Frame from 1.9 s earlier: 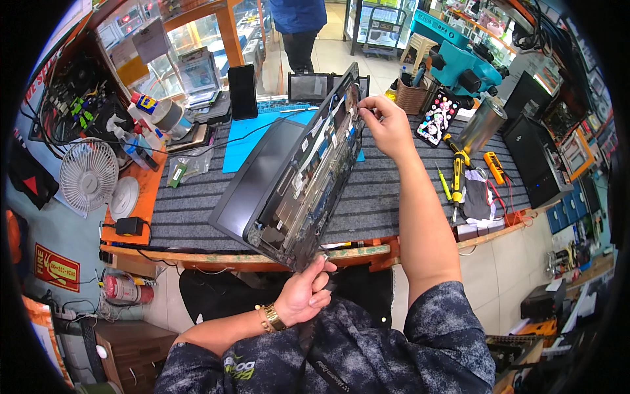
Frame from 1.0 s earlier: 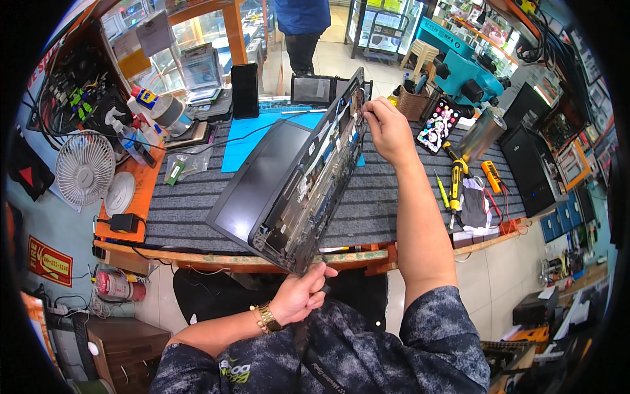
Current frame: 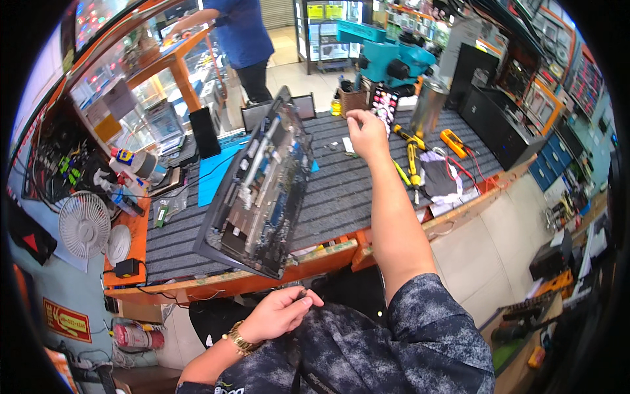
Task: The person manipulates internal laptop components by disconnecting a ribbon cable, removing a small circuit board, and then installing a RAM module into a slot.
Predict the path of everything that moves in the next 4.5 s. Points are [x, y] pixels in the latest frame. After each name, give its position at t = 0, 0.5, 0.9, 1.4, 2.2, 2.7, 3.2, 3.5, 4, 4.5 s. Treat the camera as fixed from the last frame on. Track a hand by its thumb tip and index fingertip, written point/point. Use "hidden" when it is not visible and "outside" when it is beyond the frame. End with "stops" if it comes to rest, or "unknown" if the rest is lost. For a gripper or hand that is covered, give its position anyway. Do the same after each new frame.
black charger plug with cable: [300, 295] [341, 287] [355, 268] [388, 260] [335, 286] [305, 302] [289, 309] [288, 303] [308, 282] [312, 277]
left hand: [309, 299]/[320, 304] [324, 289]/[316, 300] [342, 233]/[327, 249] [377, 228]/[363, 244] [308, 292]/[314, 302] [298, 310]/[304, 311] [295, 316]/[305, 316] [292, 311]/[302, 311] [306, 292]/[316, 296] [312, 286]/[322, 289]
right hand: [351, 118]/[349, 115] [442, 279]/[441, 279] [333, 391]/[330, 392] [319, 389]/[315, 389] [382, 363]/[381, 366] [377, 302]/[374, 282] [250, 348]/[199, 358] [346, 332]/[345, 309] [310, 253]/[314, 250] [307, 265]/[316, 264]

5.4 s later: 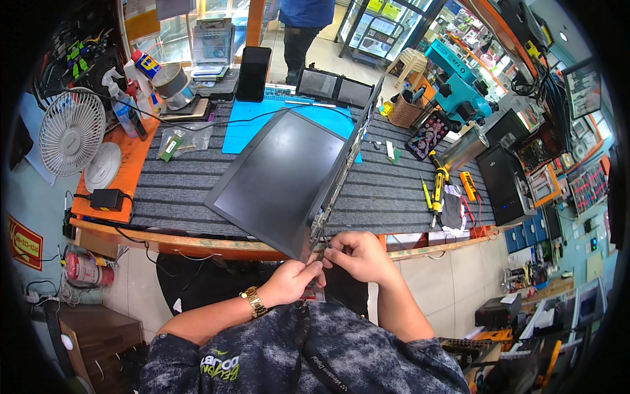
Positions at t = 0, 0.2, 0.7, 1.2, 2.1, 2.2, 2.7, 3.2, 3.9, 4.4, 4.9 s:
black charger plug with cable: [320, 257] [319, 256] [321, 256] [322, 257] [318, 258] [306, 265] stops
left hand: [319, 265]/[327, 270] [319, 264]/[326, 269] [321, 264]/[330, 268] [322, 262]/[333, 269] [322, 262]/[328, 259] [316, 273]/[313, 264] [238, 208]/[239, 205] [247, 106]/[243, 122] [254, 110]/[251, 127] stops
right hand: [328, 252]/[333, 257] [329, 250]/[333, 255] [333, 246]/[335, 252] [332, 246]/[334, 253] [329, 245]/[329, 250] [329, 244]/[330, 248] [406, 152]/[403, 155] [398, 136]/[398, 133] [382, 143]/[385, 142] [375, 148]/[383, 148] [379, 148]/[382, 147]

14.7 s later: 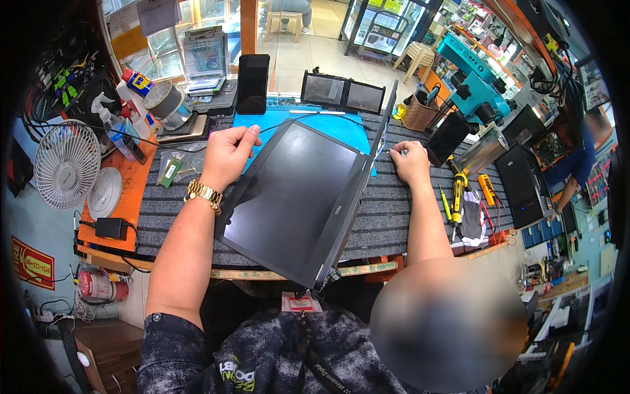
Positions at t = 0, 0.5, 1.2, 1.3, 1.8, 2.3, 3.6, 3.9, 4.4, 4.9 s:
black laptop with exposed internals: [315, 192] [315, 192] [315, 192] [315, 192] [315, 192] [315, 192] [315, 192] [315, 192] [315, 192] [354, 184]
black charger plug with cable: [317, 294] [317, 294] [317, 294] [317, 294] [326, 287] [342, 289] [345, 283] [345, 316] [195, 268] hidden
left hand: [258, 128]/[257, 144] [258, 129]/[256, 145] [247, 260]/[246, 265] [268, 301]/[264, 291] [319, 293]/[323, 279] [337, 277]/[353, 283] [351, 275]/[364, 278] [357, 320]/[352, 325] [209, 263]/[226, 269] [213, 229]/[212, 239]
right hand: [392, 153]/[396, 151] [392, 153]/[396, 151] [414, 132]/[418, 129] [428, 127]/[430, 123] [563, 358]/[541, 383] unknown

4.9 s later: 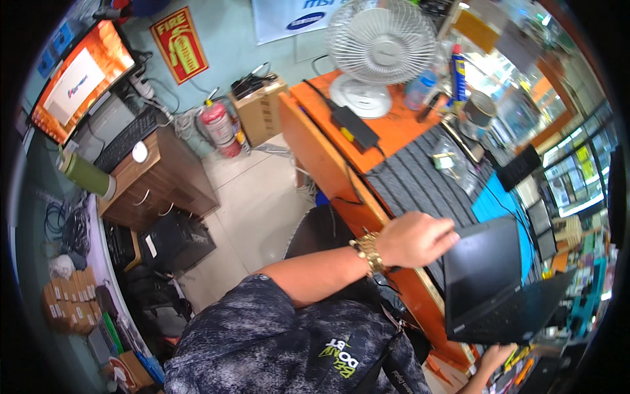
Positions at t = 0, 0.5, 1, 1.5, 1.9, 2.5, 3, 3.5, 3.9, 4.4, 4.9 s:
black laptop with exposed internals: [500, 288] [492, 274] [500, 269] [505, 247] [491, 300] [509, 269] stops
black charger plug with cable: hidden hidden hidden hidden hidden [530, 276] [567, 269] [569, 259] [566, 267] stops
left hand: [456, 237]/[438, 237] [458, 276]/[441, 269] [470, 290]/[464, 283] [462, 292]/[454, 286] [429, 261]/[414, 256] [510, 261]/[484, 265] [564, 256]/[550, 262] [555, 270]/[557, 253] stops
right hand: [502, 339]/[509, 332] [437, 277]/[444, 266] [434, 283]/[442, 274] [429, 269]/[439, 259] [501, 324]/[513, 324] [504, 364]/[515, 356] outside/[476, 392] [526, 293]/[541, 288] [530, 288]/[545, 283] [531, 285]/[540, 284] [539, 282]/[538, 278]

